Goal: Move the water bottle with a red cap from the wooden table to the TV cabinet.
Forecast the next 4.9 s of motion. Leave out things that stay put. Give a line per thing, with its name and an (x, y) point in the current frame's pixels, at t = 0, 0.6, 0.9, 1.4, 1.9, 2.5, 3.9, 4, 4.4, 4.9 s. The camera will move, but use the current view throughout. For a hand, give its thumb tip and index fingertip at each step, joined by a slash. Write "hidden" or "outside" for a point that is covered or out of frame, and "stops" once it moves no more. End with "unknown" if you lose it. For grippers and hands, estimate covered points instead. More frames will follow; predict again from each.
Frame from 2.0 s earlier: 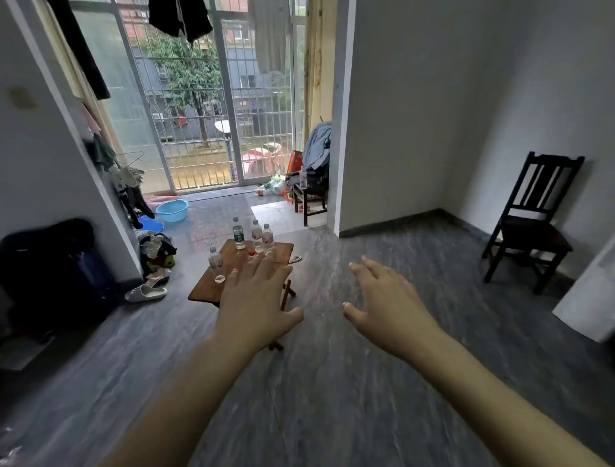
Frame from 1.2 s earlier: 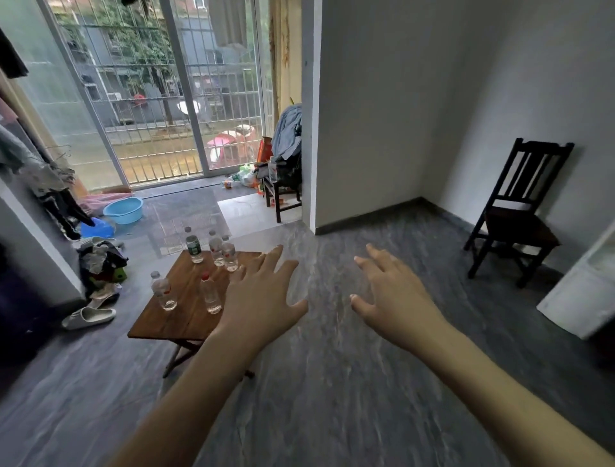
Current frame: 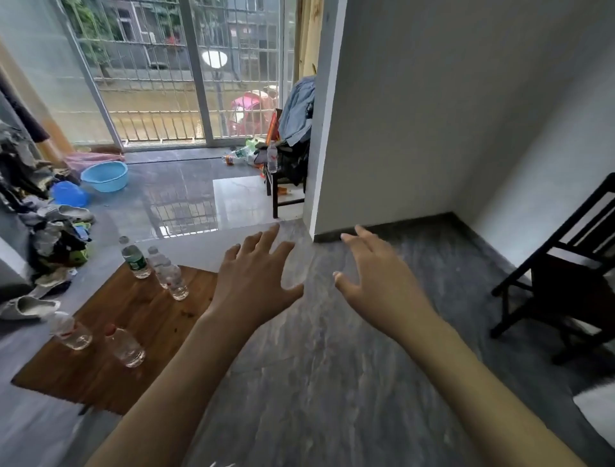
clear water bottle with red cap: (124, 346) (124, 346) (124, 346) (124, 346) (124, 346) (125, 338) (60, 144) (67, 133) (111, 100) (219, 101)
left hand: (308, 282)/(295, 236) (251, 230)/(230, 204) (229, 226)/(198, 209) (174, 275)/(135, 277) (91, 290)/(57, 295) (126, 324)/(110, 325) (53, 104)/(29, 99) (63, 95)/(39, 89) (111, 66)/(93, 53) (228, 72)/(221, 57)
right hand: (334, 271)/(345, 229) (253, 208)/(249, 184) (221, 202)/(206, 187) (168, 249)/(144, 242) (103, 264)/(83, 261) (136, 315)/(125, 316) (98, 186)/(91, 200) (105, 177)/(97, 194) (142, 145)/(133, 160) (243, 147)/(231, 160)

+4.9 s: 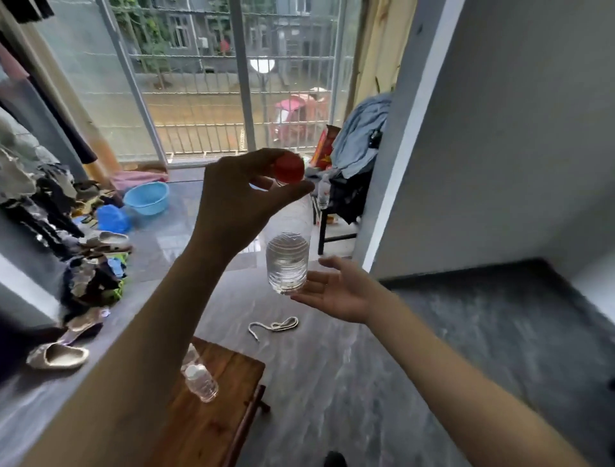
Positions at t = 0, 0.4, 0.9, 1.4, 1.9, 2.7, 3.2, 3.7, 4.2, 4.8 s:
clear water bottle with red cap: (288, 229) (543, 256) outside outside hidden hidden hidden hidden hidden hidden
left hand: (310, 183)/(298, 155) (580, 213)/(585, 181) outside unknown
right hand: (313, 266)/(292, 281) (490, 298)/(457, 302) outside outside outside unknown

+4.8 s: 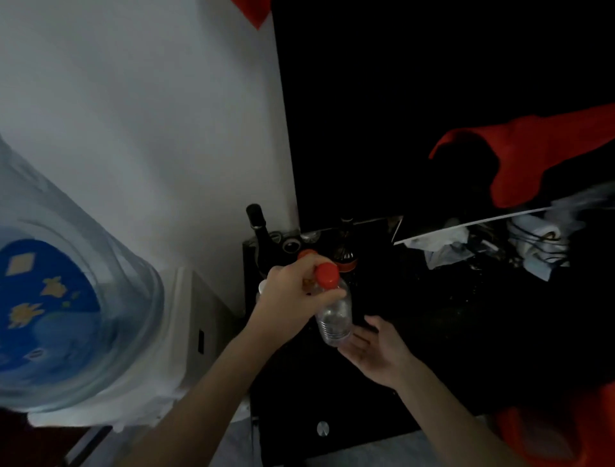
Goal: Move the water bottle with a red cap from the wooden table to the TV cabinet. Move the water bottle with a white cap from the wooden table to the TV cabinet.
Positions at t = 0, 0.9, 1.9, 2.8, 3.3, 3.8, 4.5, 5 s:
clear water bottle with red cap: (332, 306) (334, 302) (310, 368) hidden hidden hidden hidden hidden
left hand: (341, 292)/(335, 272) (343, 296)/(336, 279) (209, 316)/(192, 273) unknown
right hand: (360, 318)/(340, 329) (358, 310)/(347, 317) (259, 294)/(268, 236) unknown

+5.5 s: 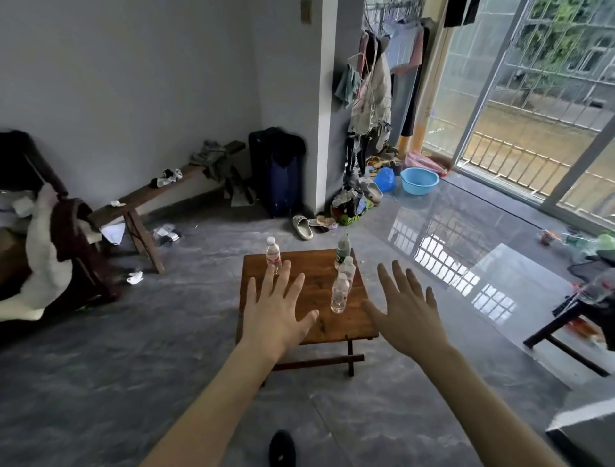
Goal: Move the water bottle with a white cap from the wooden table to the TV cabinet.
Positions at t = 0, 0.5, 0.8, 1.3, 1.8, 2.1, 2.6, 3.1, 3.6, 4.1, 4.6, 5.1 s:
clear water bottle with white cap: (339, 294) (339, 294) (339, 294) (339, 294) (344, 283) (350, 273) (377, 221) (450, 136) (530, 141) outside hidden hidden
left hand: (318, 305)/(301, 266) (329, 251)/(322, 229) (333, 265)/(328, 245) (345, 301)/(341, 275) (349, 286)/(346, 267) (354, 276)/(353, 255) (380, 225)/(379, 201) (460, 137)/(463, 109) (553, 133)/(565, 104) outside unknown
right hand: (363, 295)/(381, 259) (353, 239)/(368, 222) (348, 256)/(360, 243) (349, 300)/(359, 290) (350, 303)/(344, 305) (358, 290)/(346, 294) (392, 245)/(375, 251) (463, 181)/(435, 191) (541, 194)/(493, 208) outside/(582, 342) unknown

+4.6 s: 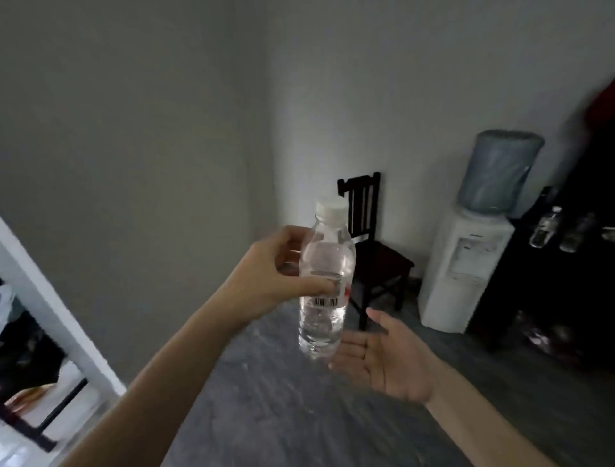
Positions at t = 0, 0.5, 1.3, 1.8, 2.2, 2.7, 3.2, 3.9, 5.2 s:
clear water bottle with white cap: (326, 281) (559, 248) (571, 184) outside outside outside outside outside outside
left hand: (333, 303)/(319, 247) (573, 248)/(557, 215) (579, 179)/(578, 164) outside outside outside outside outside outside
right hand: (360, 310)/(324, 348) (576, 298)/(519, 314) (583, 230)/(543, 241) outside/(592, 229) outside outside outside outside outside

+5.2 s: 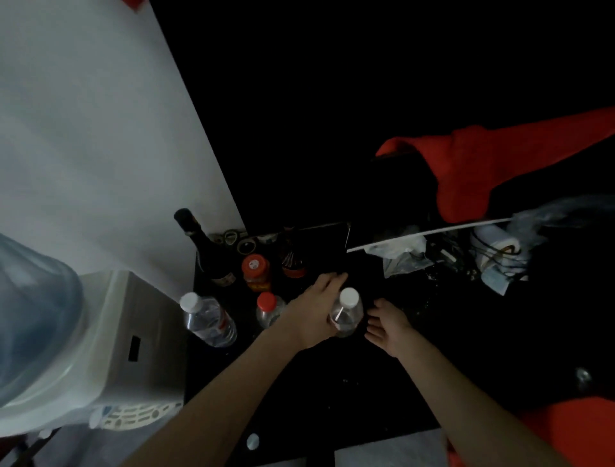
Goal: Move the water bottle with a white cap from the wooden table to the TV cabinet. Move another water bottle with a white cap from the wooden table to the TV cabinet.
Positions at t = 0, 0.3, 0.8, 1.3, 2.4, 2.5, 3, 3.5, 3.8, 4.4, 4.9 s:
left hand: (341, 327)/(343, 272) (262, 300)/(263, 233) outside unknown
right hand: (371, 300)/(364, 310) (347, 261)/(358, 248) outside unknown

